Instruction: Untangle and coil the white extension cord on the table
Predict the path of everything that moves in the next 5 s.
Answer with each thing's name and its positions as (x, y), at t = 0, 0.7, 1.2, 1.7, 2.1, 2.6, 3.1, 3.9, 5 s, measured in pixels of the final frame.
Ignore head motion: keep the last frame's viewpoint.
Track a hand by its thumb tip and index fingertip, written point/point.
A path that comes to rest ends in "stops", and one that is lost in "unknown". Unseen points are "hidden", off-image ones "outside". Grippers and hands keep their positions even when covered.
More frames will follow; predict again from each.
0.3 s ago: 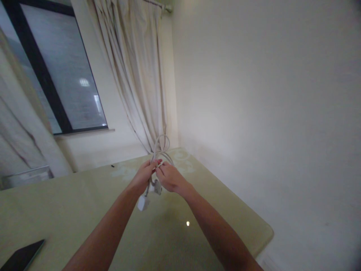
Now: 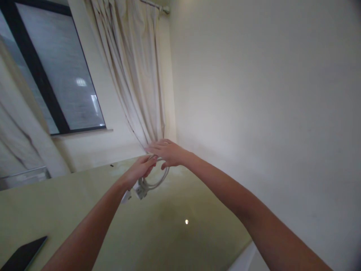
white extension cord: (151, 179) (161, 175) (182, 180) (186, 180) (187, 182) (188, 176) (187, 175) (187, 181) (175, 179)
left hand: (159, 158)/(154, 165) (155, 154)/(153, 160) (179, 170)/(176, 168) (180, 170)/(176, 167) (165, 178)/(162, 171) (160, 202)/(160, 198) (159, 203)/(161, 203) (158, 204)/(162, 204) (153, 188)/(154, 185)
right hand: (160, 169)/(150, 156) (161, 153)/(165, 155) (183, 163)/(185, 161) (188, 168)/(193, 167) (191, 162)/(196, 160) (174, 201)/(178, 181) (184, 181)/(181, 174) (189, 177)/(189, 162) (183, 166)/(183, 165)

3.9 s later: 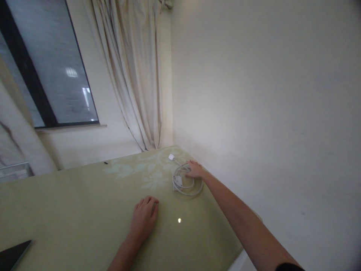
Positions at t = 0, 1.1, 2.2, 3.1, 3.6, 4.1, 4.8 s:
white extension cord: (184, 181) (173, 178) (145, 184) (151, 195) (143, 197) (141, 192) (143, 192)
left hand: (155, 204)/(158, 204) (150, 188)/(151, 184) (127, 173)/(127, 178) (120, 187)/(115, 187) (142, 164)/(146, 166) unknown
right hand: (186, 176)/(186, 161) (182, 166)/(181, 164) (163, 151)/(165, 158) (185, 138)/(184, 148) (140, 170)/(138, 177) (138, 165)/(135, 171) (146, 174)/(141, 159)

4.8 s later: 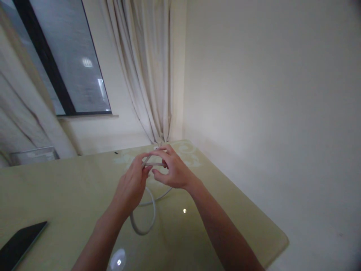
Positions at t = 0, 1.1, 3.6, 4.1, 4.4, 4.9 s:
white extension cord: (149, 190) (151, 184) (164, 188) (195, 149) (192, 157) (149, 171)
left hand: (150, 167)/(152, 157) (136, 159)/(138, 151) (112, 150)/(115, 155) unknown
right hand: (153, 171)/(148, 155) (149, 177)/(143, 170) (167, 156)/(160, 154) (262, 112)/(264, 109) (249, 108)/(242, 108) (148, 154)/(141, 163)

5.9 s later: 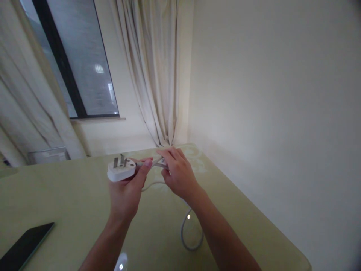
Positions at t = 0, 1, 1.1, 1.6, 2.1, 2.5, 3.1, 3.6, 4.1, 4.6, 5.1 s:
white extension cord: (155, 181) (157, 200) (162, 203) (199, 184) (200, 187) (193, 205) (193, 206) (187, 229) (185, 229) (173, 187) (182, 183)
left hand: (150, 160)/(149, 161) (126, 152)/(128, 157) (122, 153)/(124, 157) (92, 162)/(93, 172) (97, 151)/(105, 156) (158, 175)/(164, 167) (173, 226)/(172, 212) (169, 259)/(164, 255) (165, 270)/outside (102, 195)/(101, 197) (103, 172)/(99, 178)
right hand: (167, 166)/(156, 152) (151, 179)/(144, 179) (155, 183)/(148, 184) (254, 179)/(251, 179) (245, 155)/(239, 155) (207, 158)/(201, 161) (201, 163)/(194, 166) (206, 164)/(200, 167) (207, 162)/(202, 167) (228, 157)/(222, 163) (249, 155)/(239, 159)

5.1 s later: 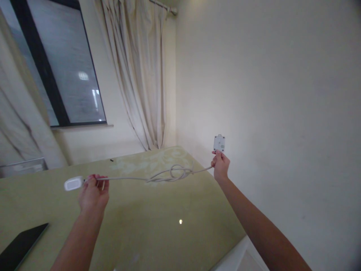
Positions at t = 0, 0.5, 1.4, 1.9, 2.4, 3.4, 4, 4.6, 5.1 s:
white extension cord: (168, 176) (154, 205) (160, 180) (147, 170) (143, 173) (146, 192) (140, 188) (145, 175) (147, 175)
left hand: (96, 173)/(93, 178) (138, 170)/(139, 171) (154, 178)/(151, 162) (125, 164)/(125, 165) (89, 174)/(85, 178) (145, 182)/(145, 193) (135, 178)/(133, 187) (142, 166)/(141, 179) (147, 169)/(141, 182)
right hand: (218, 149)/(213, 154) (181, 149)/(175, 157) (176, 144)/(167, 152) (186, 138)/(180, 145) (199, 136)/(193, 143) (151, 192)/(150, 185) (149, 184)/(149, 182) (147, 172)/(146, 167) (146, 163)/(148, 159)

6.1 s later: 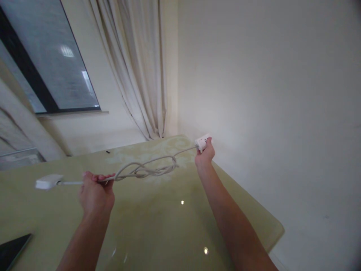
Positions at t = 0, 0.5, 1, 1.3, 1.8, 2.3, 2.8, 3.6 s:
white extension cord: (144, 170) (157, 176) (154, 187) (171, 182) (167, 184) (159, 180) (157, 181) (117, 180)
left hand: (93, 173)/(94, 179) (93, 167)/(96, 175) (124, 167)/(123, 173) (160, 201)/(171, 192) (163, 194)/(159, 195) (164, 184)/(165, 186) (152, 186)/(155, 185) (105, 181)/(108, 172)
right hand: (209, 136)/(206, 139) (213, 138)/(207, 139) (195, 133)/(190, 137) (186, 134)/(181, 138) (183, 134)/(176, 140) (197, 138)/(191, 139) (164, 146)/(169, 143) (133, 193)/(137, 187)

